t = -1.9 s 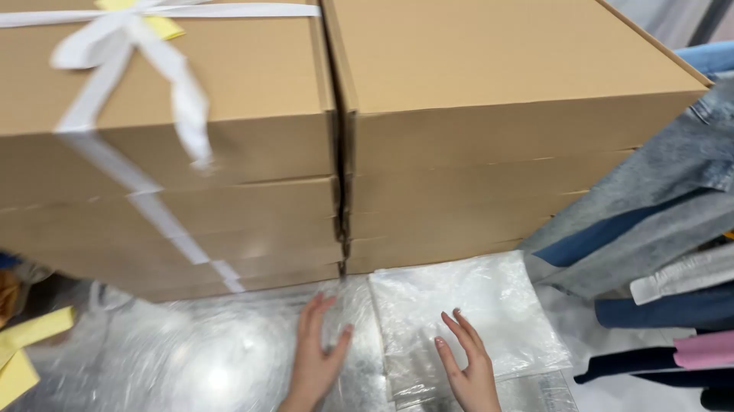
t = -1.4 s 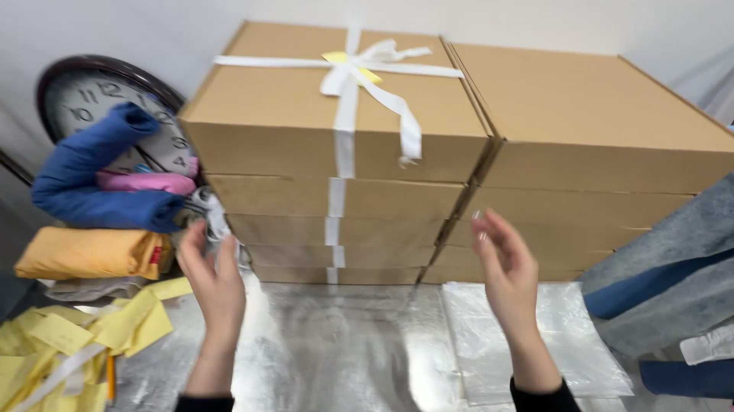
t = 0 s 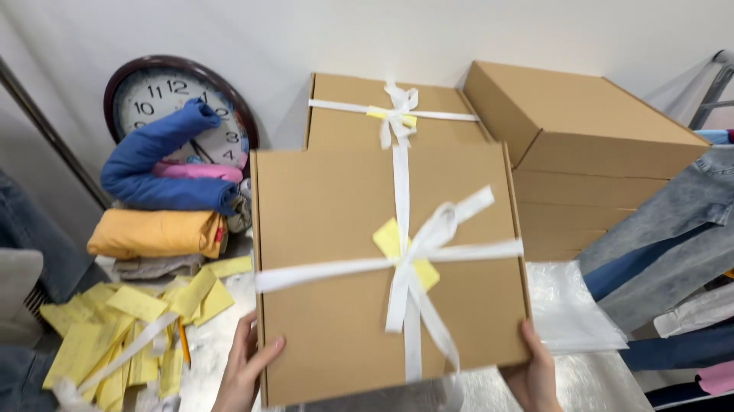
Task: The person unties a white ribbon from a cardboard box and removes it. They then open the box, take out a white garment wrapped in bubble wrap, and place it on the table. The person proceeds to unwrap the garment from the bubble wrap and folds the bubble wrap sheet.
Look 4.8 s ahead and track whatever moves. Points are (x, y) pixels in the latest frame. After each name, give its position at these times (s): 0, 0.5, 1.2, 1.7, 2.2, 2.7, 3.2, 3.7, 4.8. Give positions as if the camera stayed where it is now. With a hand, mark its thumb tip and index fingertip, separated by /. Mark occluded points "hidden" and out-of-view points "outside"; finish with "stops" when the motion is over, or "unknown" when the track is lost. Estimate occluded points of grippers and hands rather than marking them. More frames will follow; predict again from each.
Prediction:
brown cardboard box: (390, 272) (387, 373) (398, 353) stops
white ribbon: (407, 261) (407, 261) (407, 261) (407, 261) (407, 261) (407, 261) (407, 261) (407, 338) (396, 337)
yellow paper note: (406, 255) (406, 255) (394, 331) (336, 301) (138, 320) (134, 326) stops
left hand: (277, 337)/(272, 311) outside (378, 319)/(368, 316) (318, 303)/(313, 308) (114, 342)/(112, 352) (236, 355)/(225, 343) (414, 388)/(404, 355) (366, 374)/(372, 367) (393, 346)/(390, 344)
right hand: (523, 321)/(506, 310) outside/(491, 410) outside/(485, 410) (502, 403)/(518, 384) (437, 342)/(444, 328) (433, 343)/(442, 331) (437, 363)/(437, 345) (439, 364)/(438, 344) (514, 323)/(536, 307)

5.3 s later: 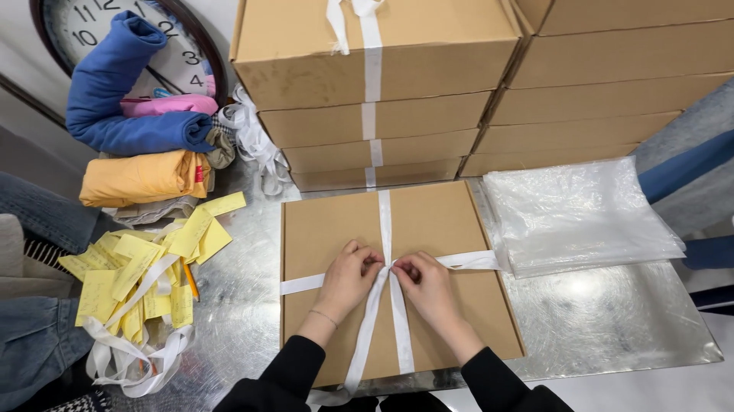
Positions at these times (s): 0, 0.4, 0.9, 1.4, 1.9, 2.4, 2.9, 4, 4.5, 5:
white ribbon: (388, 268) (386, 271) (385, 273) (388, 273) (385, 274) (401, 273) (406, 273) (370, 283) (351, 279) (357, 281)
left hand: (379, 268)/(378, 265) (376, 280)/(375, 275) (375, 283)/(374, 278) (375, 283)/(374, 280) (374, 282)/(374, 280) (375, 282)/(375, 280) (385, 278)/(385, 276) (365, 282)/(360, 281) (347, 274)/(344, 272) (354, 281)/(355, 278)
right hand: (396, 272)/(396, 268) (388, 273)/(385, 267) (393, 272)/(396, 272) (402, 276)/(406, 276) (392, 273)/(396, 274) (409, 276)/(413, 277) (443, 274)/(452, 267) (442, 283)/(452, 269) (443, 282)/(457, 260) (444, 281)/(457, 261)

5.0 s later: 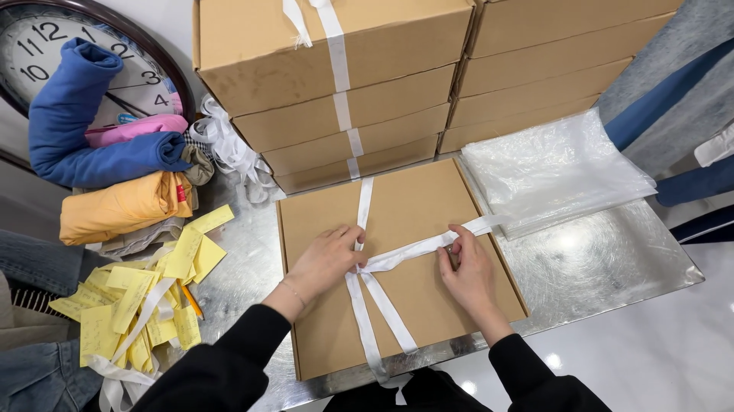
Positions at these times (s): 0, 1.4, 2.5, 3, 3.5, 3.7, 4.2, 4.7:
white ribbon: (360, 267) (368, 262) (381, 249) (381, 244) (377, 242) (369, 251) (347, 250) (362, 257)
left hand: (357, 268)/(358, 265) (362, 264)/(372, 263) (370, 224)/(361, 217) (381, 237)/(376, 239) (368, 212)/(371, 214) (355, 221)/(361, 219) (214, 160)/(207, 142) (354, 275)/(356, 243)
right hand: (443, 252)/(452, 230) (444, 249)/(448, 230) (444, 248)/(447, 231) (445, 247)/(446, 232) (445, 247)/(446, 233) (446, 249)/(446, 236) (436, 248)/(436, 236) (403, 285)/(405, 278)

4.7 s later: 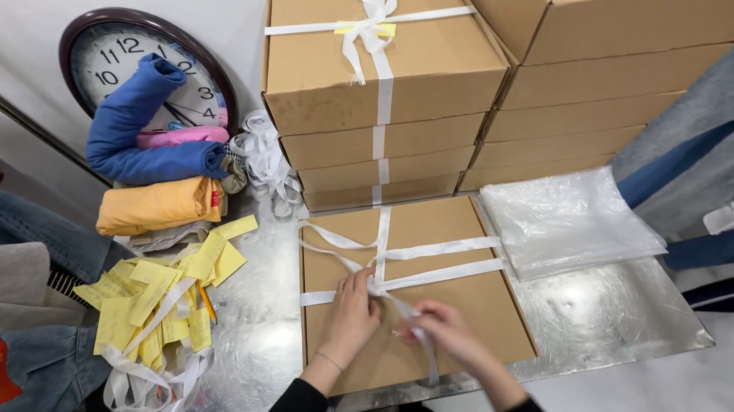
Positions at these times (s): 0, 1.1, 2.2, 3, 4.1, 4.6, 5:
white ribbon: (378, 288) (387, 275) (362, 288) (414, 187) (407, 108) (472, 35) (488, 104)
left hand: (368, 305)/(374, 273) (390, 273)/(377, 272) (366, 235)/(374, 243) (394, 233)/(415, 217) outside (427, 134)/(521, 194) (369, 113)/(374, 140)
right hand: (416, 321)/(419, 314) (429, 289)/(430, 276) (432, 287)/(435, 286) (426, 173)/(429, 172) (439, 172)/(415, 207) outside (623, 3)/(638, 4)

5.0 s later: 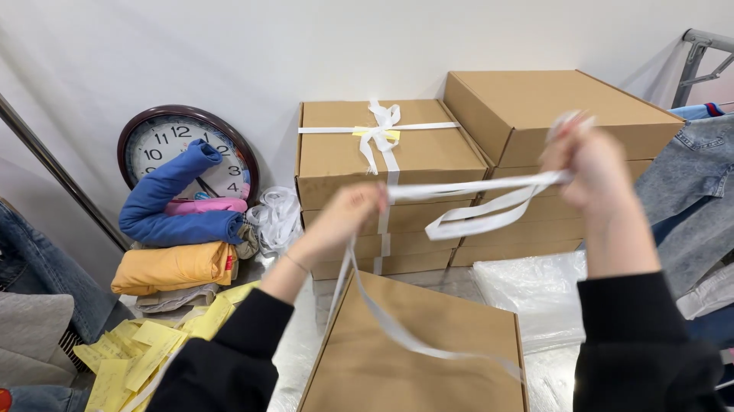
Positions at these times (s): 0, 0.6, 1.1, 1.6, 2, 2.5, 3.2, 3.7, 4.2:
brown cardboard box: (419, 349) (419, 349) (419, 349) (419, 349) (419, 349) (419, 349) (419, 349) (410, 373) (406, 364)
white ribbon: (470, 192) (378, 172) (310, 147) (376, 248) (359, 245) (271, 294) (283, 215) (280, 215) hidden
left hand: (381, 194)/(384, 214) (407, 43)/(426, 37) (87, 82)/(88, 87) (417, 273)/(422, 257) (299, 209)/(325, 218) (268, 246)/(268, 247) (280, 192)/(284, 196) (319, 368)/(323, 359) (302, 384)/(305, 385)
right hand: (559, 131)/(567, 132) (373, 218)/(340, 178) (409, 170)/(414, 201) (357, 169)/(365, 201) (434, 268)/(430, 279) (344, 283)/(332, 284) (377, 290)/(373, 287) (503, 359)/(505, 352) (505, 376)/(503, 368)

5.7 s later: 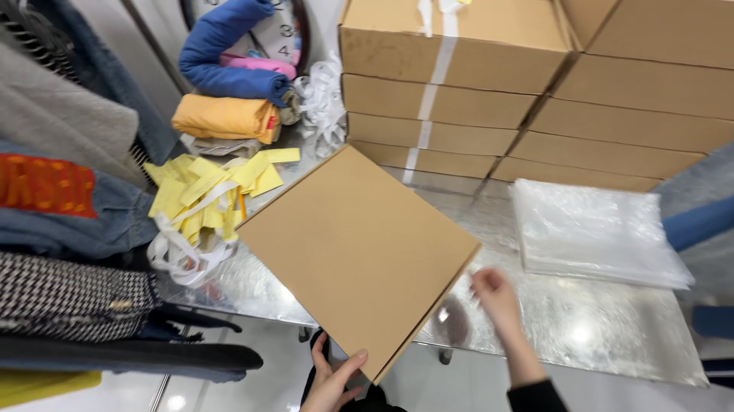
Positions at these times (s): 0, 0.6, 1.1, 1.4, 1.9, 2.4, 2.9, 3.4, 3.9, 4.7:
brown cardboard box: (358, 257) (338, 284) (407, 247) (423, 251) (422, 274) (431, 218) (427, 207) (432, 189) (451, 156) (451, 156)
white garment in clear plastic wrap: hidden hidden hidden hidden hidden (423, 239) (424, 260) (438, 251) (590, 297) (586, 333)
left hand: (360, 352)/(326, 334) (239, 325)/(225, 327) (329, 287)/(313, 271) (339, 301)/(328, 284) (335, 328)/(331, 342) (326, 112)/(315, 81) (390, 258)/(352, 231) (411, 223)/(416, 224) outside (492, 253)/(493, 233)
right hand: (470, 277)/(471, 280) (439, 227)/(439, 219) (517, 305)/(512, 304) (537, 312)/(528, 312) (544, 319)/(528, 316) (517, 315)/(520, 292) (526, 345)/(530, 322) (521, 337)/(529, 316) (618, 343)/(577, 324) (676, 368)/(705, 358)

